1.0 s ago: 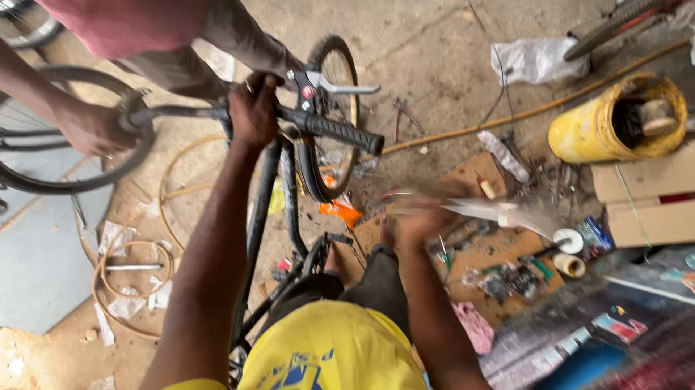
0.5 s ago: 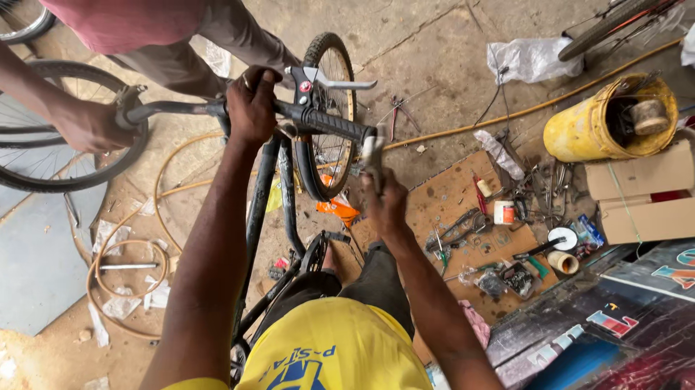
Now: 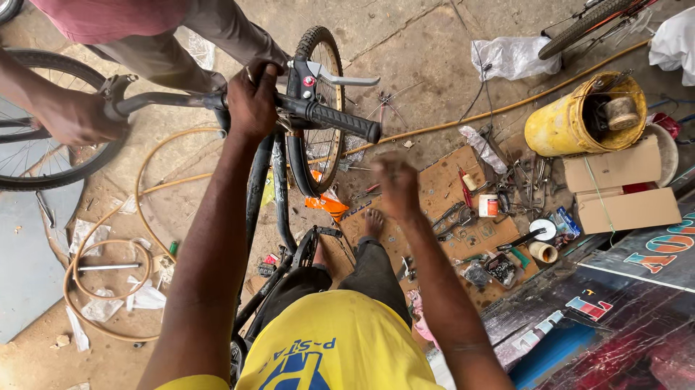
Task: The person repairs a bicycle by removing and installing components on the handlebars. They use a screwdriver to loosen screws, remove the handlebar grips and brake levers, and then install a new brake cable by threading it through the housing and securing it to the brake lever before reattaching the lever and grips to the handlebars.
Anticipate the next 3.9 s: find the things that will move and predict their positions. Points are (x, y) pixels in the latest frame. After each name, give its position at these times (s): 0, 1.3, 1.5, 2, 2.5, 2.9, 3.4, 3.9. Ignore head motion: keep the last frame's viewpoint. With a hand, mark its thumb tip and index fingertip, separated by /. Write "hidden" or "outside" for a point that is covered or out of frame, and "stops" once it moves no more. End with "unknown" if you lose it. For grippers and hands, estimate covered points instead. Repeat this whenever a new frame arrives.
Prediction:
black bicycle: (264, 179) (241, 270) (247, 276) (245, 276) (230, 278) (233, 275) (239, 269) (247, 265)
left hand: (269, 63)/(276, 69) (325, 178)/(323, 188) (336, 188)/(337, 193) (349, 226)/(343, 220) (305, 221)/(331, 214) (300, 221)/(327, 218) (295, 219)/(320, 212) (293, 225)/(309, 219)
right hand: (384, 161)/(382, 162) (389, 110)/(386, 117) (312, 94)/(292, 116) (273, 163)/(242, 151) (304, 180)/(296, 181) (305, 174)/(296, 177) (307, 167)/(295, 170) (340, 163)/(335, 178)

